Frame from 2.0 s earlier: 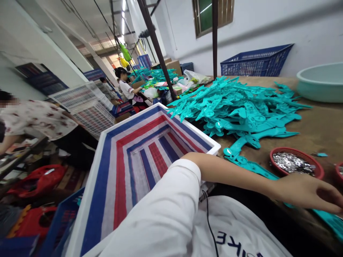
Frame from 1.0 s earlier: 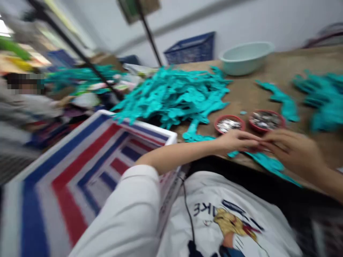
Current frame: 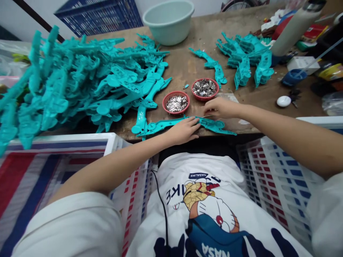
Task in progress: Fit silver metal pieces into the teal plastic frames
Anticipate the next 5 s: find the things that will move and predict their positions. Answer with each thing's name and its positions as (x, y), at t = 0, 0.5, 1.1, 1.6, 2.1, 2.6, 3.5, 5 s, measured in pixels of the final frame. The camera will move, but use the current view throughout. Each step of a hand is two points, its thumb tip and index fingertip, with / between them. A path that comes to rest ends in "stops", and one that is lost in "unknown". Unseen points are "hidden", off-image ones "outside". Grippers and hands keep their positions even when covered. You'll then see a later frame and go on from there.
left hand: (198, 134)/(202, 125) (195, 134)/(202, 126) (193, 133)/(201, 126) (191, 130)/(200, 123) stops
right hand: (203, 114)/(202, 117) (202, 119)/(199, 121) (206, 113)/(201, 113) (214, 117)/(213, 117) (211, 121)/(210, 120) (212, 121)/(208, 122) (213, 121)/(211, 124) (206, 116)/(203, 115)

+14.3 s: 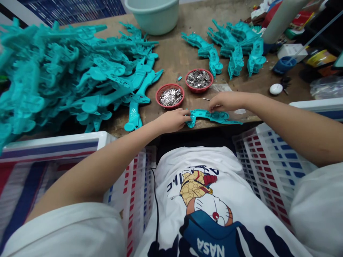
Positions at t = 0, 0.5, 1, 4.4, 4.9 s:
teal plastic frame: (194, 114) (194, 114) (193, 114) (175, 122) (189, 116)
left hand: (184, 123)/(190, 122) (184, 122)/(189, 122) (183, 122)/(188, 123) (170, 142)/(177, 138) (194, 133)/(195, 119)

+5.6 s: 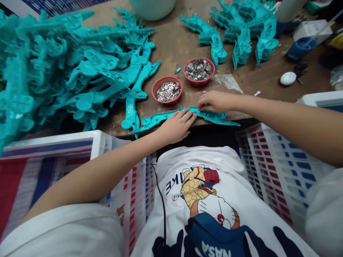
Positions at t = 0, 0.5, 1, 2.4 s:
thin metal pick tool: (198, 108) (211, 93) (198, 104) (199, 90)
left hand: (188, 131)/(196, 115) (191, 126)/(195, 115) (191, 122)/(187, 101) (190, 122)/(194, 107)
right hand: (200, 108)/(198, 111) (217, 94)/(215, 92) (208, 105)/(204, 105) (201, 99)/(198, 100)

